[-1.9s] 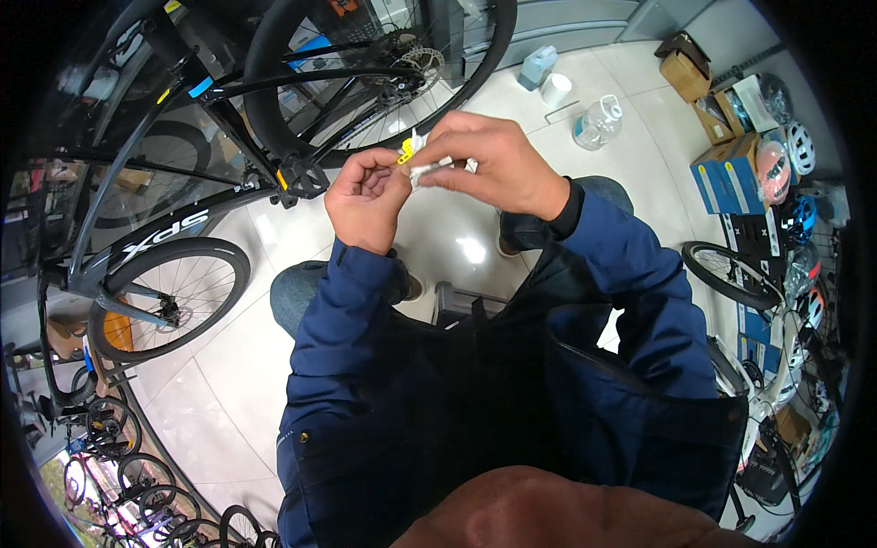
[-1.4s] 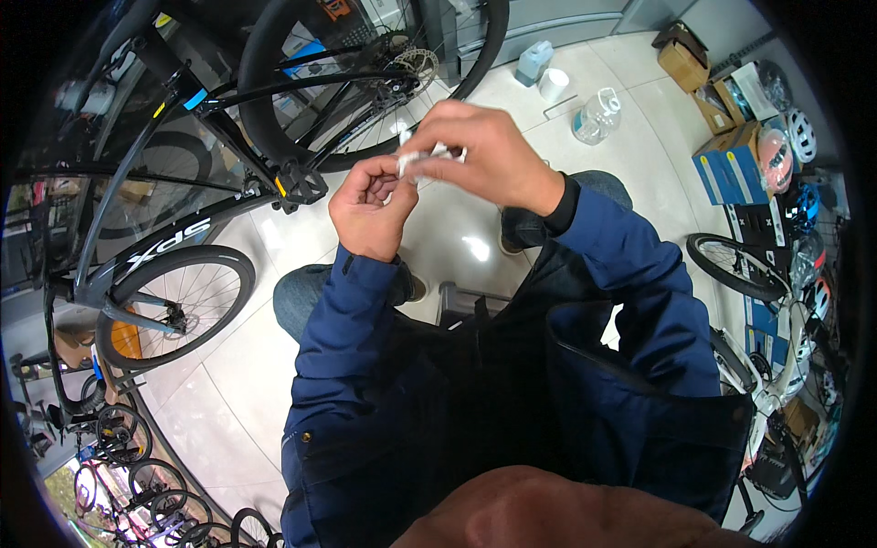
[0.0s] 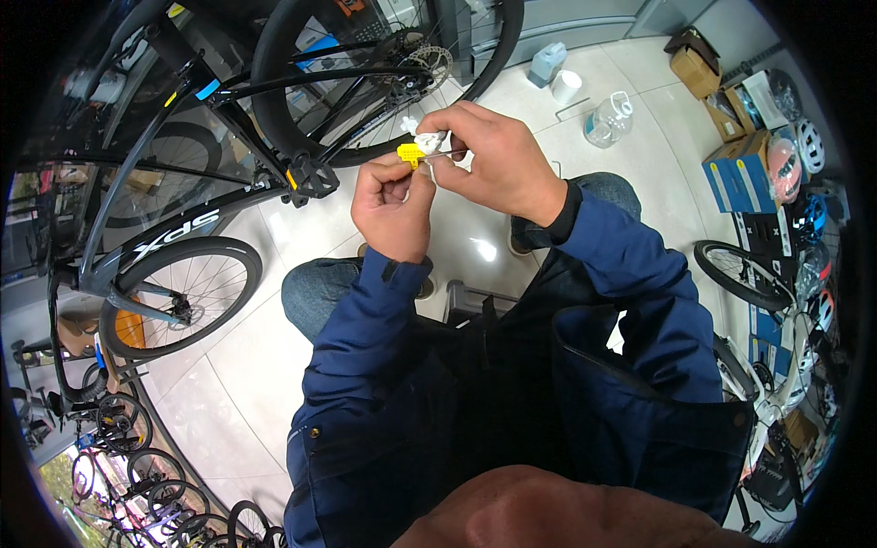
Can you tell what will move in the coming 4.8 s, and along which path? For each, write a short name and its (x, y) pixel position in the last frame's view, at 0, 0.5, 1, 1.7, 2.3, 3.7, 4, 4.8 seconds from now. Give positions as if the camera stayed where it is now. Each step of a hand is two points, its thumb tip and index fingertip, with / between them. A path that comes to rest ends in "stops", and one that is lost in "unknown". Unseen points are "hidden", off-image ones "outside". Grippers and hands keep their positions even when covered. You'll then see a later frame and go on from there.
yellow plastic bleed block: (410, 153) (414, 153) (418, 158) (421, 159) (416, 155) (437, 172) (445, 181) (453, 183)
crumpled white tissue: (428, 141) (425, 139) (421, 136) (423, 140) (436, 138) (435, 144) (444, 163) (447, 163)
thin metal hex key: (447, 152) (452, 147) (457, 142) (463, 145) (459, 146) (471, 136) (474, 154) (478, 151)
left hand: (424, 168)/(404, 168) (414, 172)/(414, 169) (416, 174)/(415, 171) (422, 174)/(423, 164) (421, 170)/(425, 152) (435, 184)/(430, 169) (432, 190)/(430, 175) (435, 196)/(433, 182)
right hand: (440, 157)/(430, 131) (438, 156)/(422, 131) (437, 152)/(420, 122) (434, 155)/(425, 134) (434, 154)/(434, 140) (455, 154)/(444, 141) (465, 164)/(450, 153) (465, 166)/(454, 152)

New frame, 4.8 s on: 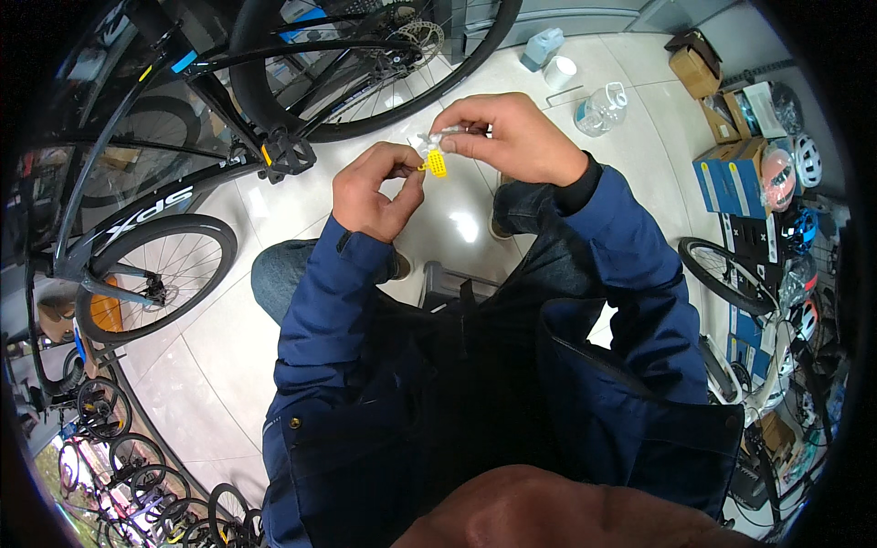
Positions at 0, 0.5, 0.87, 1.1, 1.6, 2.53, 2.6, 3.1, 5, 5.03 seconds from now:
yellow plastic bleed block: (436, 163) (416, 153) (414, 156) hidden hidden (394, 133) (397, 136) (327, 124) (383, 149) (383, 148)
crumpled white tissue: (430, 141) (423, 143) (422, 148) (421, 152) (418, 147) (410, 138) (411, 141) (486, 80) (514, 139) (514, 139)
thin metal hex key: (465, 130) (455, 139) (446, 149) (444, 152) (440, 143) hidden hidden hidden hidden hidden
small dark retaining pin: hidden hidden hidden hidden hidden hidden hidden (442, 117) (417, 155) (417, 155)
left hand: (416, 176)/(414, 161) (407, 167)/(401, 154) (412, 168)/(405, 155) (409, 163)/(401, 153) (408, 161)/(399, 151) (393, 150)/(388, 138) (396, 153)/(389, 140) (327, 145)/(319, 137) (382, 158)/(378, 154) (382, 158)/(378, 154)
right hand: (450, 146)/(439, 130) (444, 151)/(428, 136) (438, 151)/(426, 137) (435, 152)/(428, 140) (431, 145)/(425, 131) (415, 137)/(405, 129) (417, 141)/(409, 131) (495, 81)/(493, 80) (418, 154)/(424, 152) (419, 155)/(425, 153)

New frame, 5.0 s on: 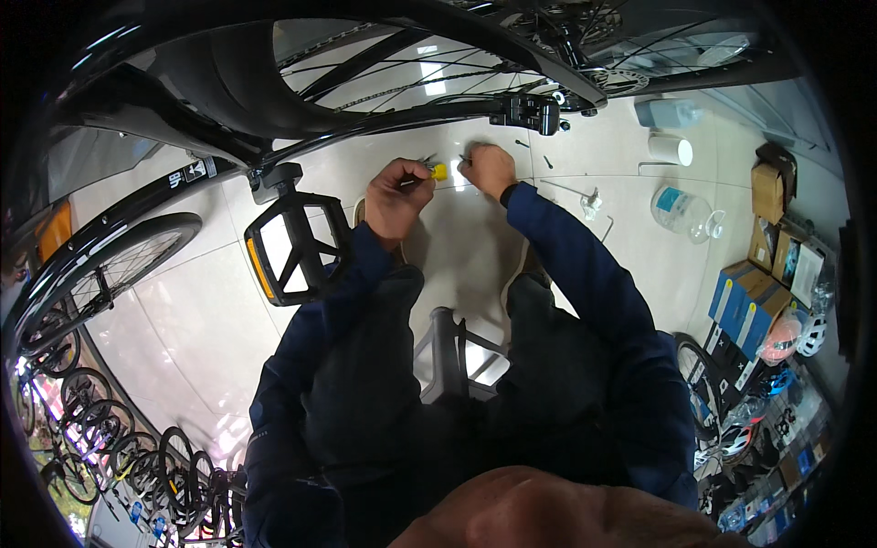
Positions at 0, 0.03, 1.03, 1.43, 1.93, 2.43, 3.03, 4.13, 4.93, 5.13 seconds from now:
yellow plastic bleed block: (438, 171) (439, 171) (509, 184) (516, 187) (559, 119) (575, 121) (566, 129) (546, 129) (544, 127) (544, 122)
thin metal hex key: hidden hidden (547, 184) (548, 187) (574, 154) (580, 151) (571, 155) (570, 162) (560, 184) (564, 180)
black brake caliper: (528, 112) (528, 112) (528, 112) (528, 112) (528, 112) (528, 111) (525, 123) (533, 130) stops
left hand: (432, 184)/(429, 177) (432, 184)/(429, 177) (489, 190)/(490, 179) (495, 192)/(497, 177) (502, 137)/(489, 87) (505, 133)/(498, 91) (501, 137)/(503, 98) stops
right hand: (467, 163)/(475, 162) (468, 165)/(476, 164) (527, 205)/(536, 169) (528, 206)/(531, 176) (583, 120)/(549, 125) (593, 119)/(562, 124) (582, 125)/(543, 122) (579, 129)/(540, 118) (572, 130)/(545, 122) (579, 124)/(543, 121)

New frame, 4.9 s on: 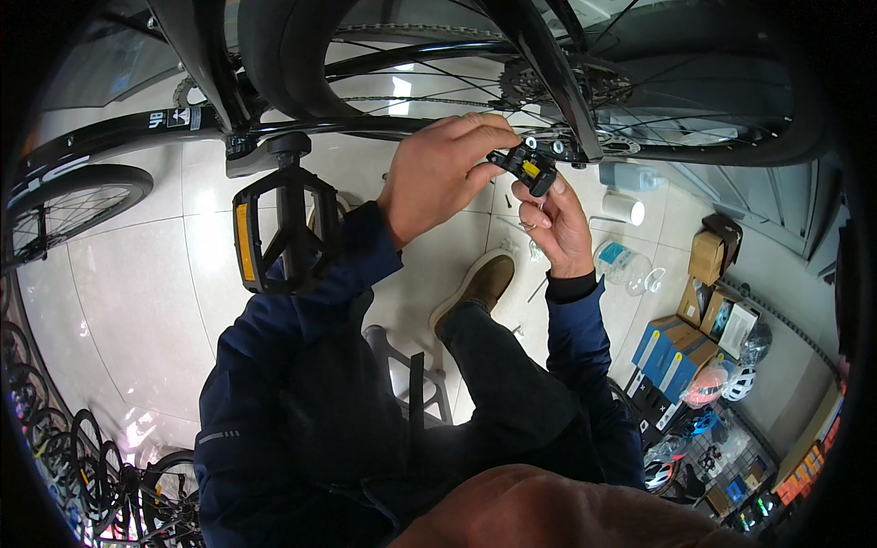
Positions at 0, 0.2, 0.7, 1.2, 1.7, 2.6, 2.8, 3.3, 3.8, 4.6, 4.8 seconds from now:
yellow plastic bleed block: (530, 169) (532, 164) (531, 158) (532, 154) (535, 149) (535, 152) (532, 157) (532, 163) (536, 164) stops
thin metal hex key: (532, 223) (537, 220) (542, 216) (544, 216) (545, 217) hidden hidden (567, 230) (568, 236) (562, 246) (568, 243)
black brake caliper: (528, 167) (531, 164) (531, 158) (532, 154) (534, 151) (533, 152) (530, 156) (530, 160) (534, 162) stops
left hand: (492, 170)/(513, 138) (495, 171)/(515, 137) (476, 140)/(500, 161) (481, 141)/(515, 158) (484, 141)/(512, 158) (485, 139)/(513, 155) (483, 142)/(505, 154) (487, 148)/(498, 157) (490, 151)/(502, 157) stops
right hand: (556, 177)/(531, 164) (564, 173)/(530, 162) (565, 171)/(532, 161) (565, 166)/(536, 163) (557, 173)/(539, 164) (550, 186)/(552, 161) stops

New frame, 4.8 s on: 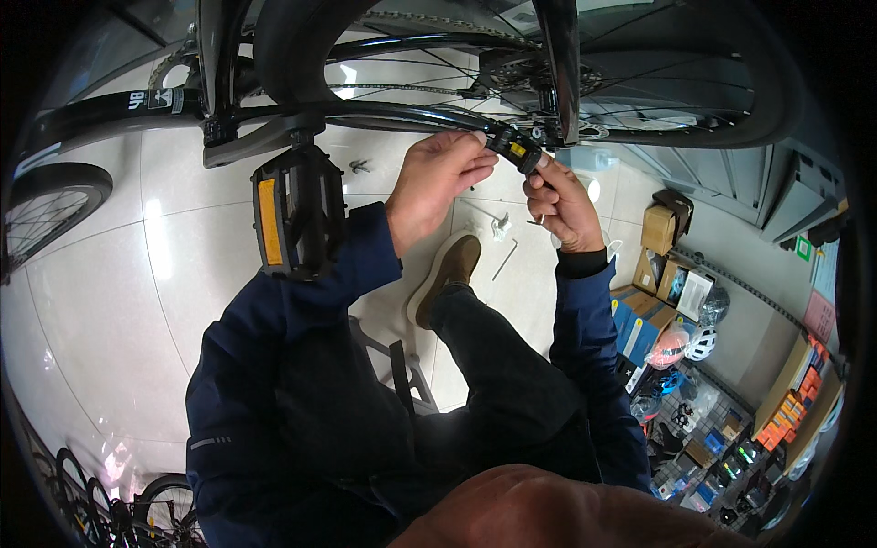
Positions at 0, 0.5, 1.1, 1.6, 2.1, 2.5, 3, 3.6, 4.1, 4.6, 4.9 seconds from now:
yellow plastic bleed block: (517, 149) (516, 149) (521, 140) (519, 139) (518, 138) (513, 137) stops
black brake caliper: (515, 148) (515, 148) (518, 140) (516, 139) (516, 138) (512, 137) stops
small dark retaining pin: hidden hidden hidden hidden hidden (525, 167) (518, 161) (515, 165) (503, 154) (506, 149) (508, 148)
left hand: (478, 138)/(484, 145) (476, 136)/(484, 147) (479, 133)/(485, 147) (473, 132)/(497, 148) (470, 133)/(499, 150) (512, 176)/(519, 166) (510, 173)/(517, 163) (507, 174)/(514, 169) (498, 163)/(501, 161) (500, 154)/(499, 159) (509, 161)/(502, 155)

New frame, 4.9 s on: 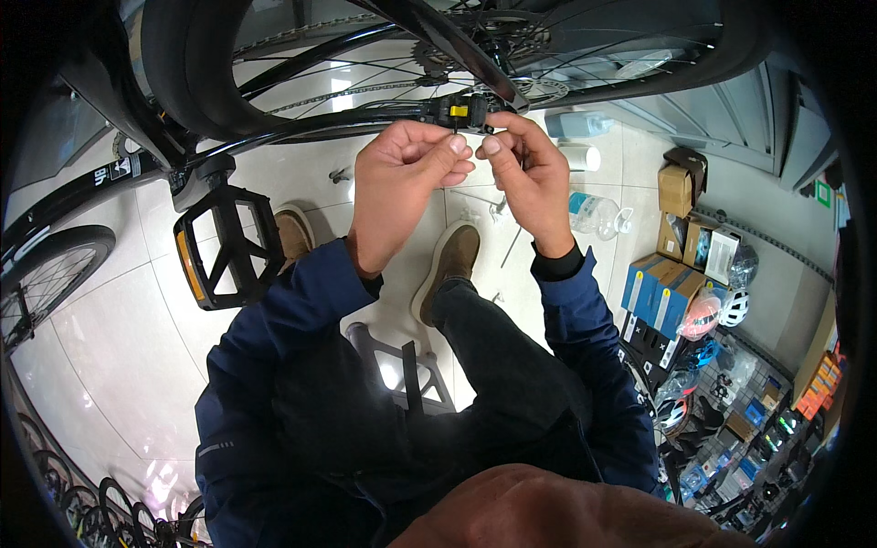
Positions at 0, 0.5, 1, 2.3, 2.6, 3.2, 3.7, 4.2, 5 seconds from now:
left hand: (457, 144)/(452, 139) (450, 150)/(441, 121) (452, 153)/(444, 122) (455, 148)/(447, 115) (457, 147)/(449, 116) (453, 147)/(444, 119) (451, 151)/(441, 127) (452, 156)/(443, 125) (452, 153)/(445, 122)
right hand: (489, 145)/(488, 122) (489, 143)/(483, 121) (495, 126)/(482, 122) (498, 123)/(482, 123) (495, 120)/(483, 125) (490, 127)/(478, 123) stops

